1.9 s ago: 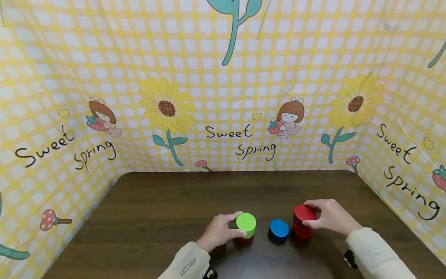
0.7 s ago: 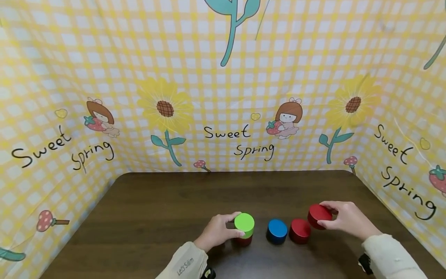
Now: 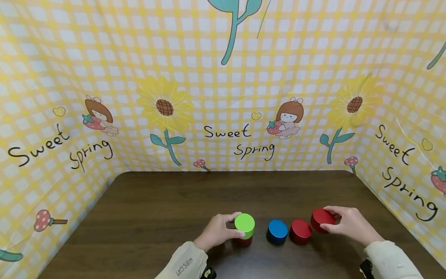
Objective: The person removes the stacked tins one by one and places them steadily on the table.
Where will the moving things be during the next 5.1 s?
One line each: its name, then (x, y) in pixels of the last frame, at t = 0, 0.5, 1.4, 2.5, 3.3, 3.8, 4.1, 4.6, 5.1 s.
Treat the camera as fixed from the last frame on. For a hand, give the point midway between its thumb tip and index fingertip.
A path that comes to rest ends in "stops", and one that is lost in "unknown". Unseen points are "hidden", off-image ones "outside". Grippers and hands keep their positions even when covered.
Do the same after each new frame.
red round tin: (322, 220) (323, 222) (324, 227) stops
right hand: (312, 217) (314, 219) (315, 223) (314, 225) (315, 226) (314, 224) (314, 217) (308, 216) (289, 216)

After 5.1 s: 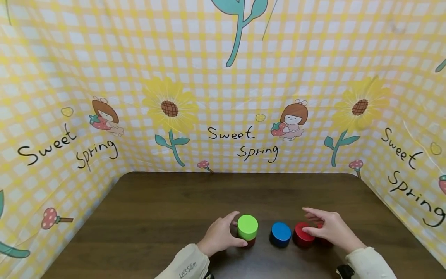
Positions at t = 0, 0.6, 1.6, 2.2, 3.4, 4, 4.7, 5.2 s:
lime green round tin: (247, 227) (247, 227) (245, 227) (245, 226) (247, 226) (255, 224) (279, 221) (297, 221)
red round tin: (249, 243) (249, 243) (247, 241) (247, 241) (247, 240) (246, 235) stops
left hand: (236, 226) (234, 227) (237, 231) stops
right hand: (292, 219) (273, 217) (240, 223) (234, 223) (236, 225) (245, 222) (268, 218) (285, 218)

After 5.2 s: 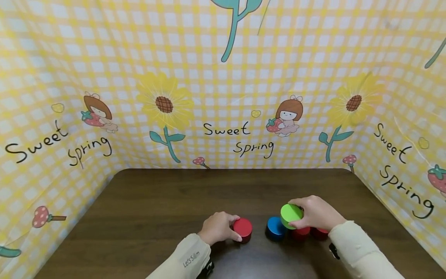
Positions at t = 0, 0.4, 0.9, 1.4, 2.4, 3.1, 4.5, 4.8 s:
lime green round tin: (291, 215) (297, 217) (303, 215) (317, 214) (343, 214) (344, 222) hidden (342, 226)
right hand: (280, 214) (285, 215) (291, 212) (305, 211) (331, 211) (333, 218) unknown

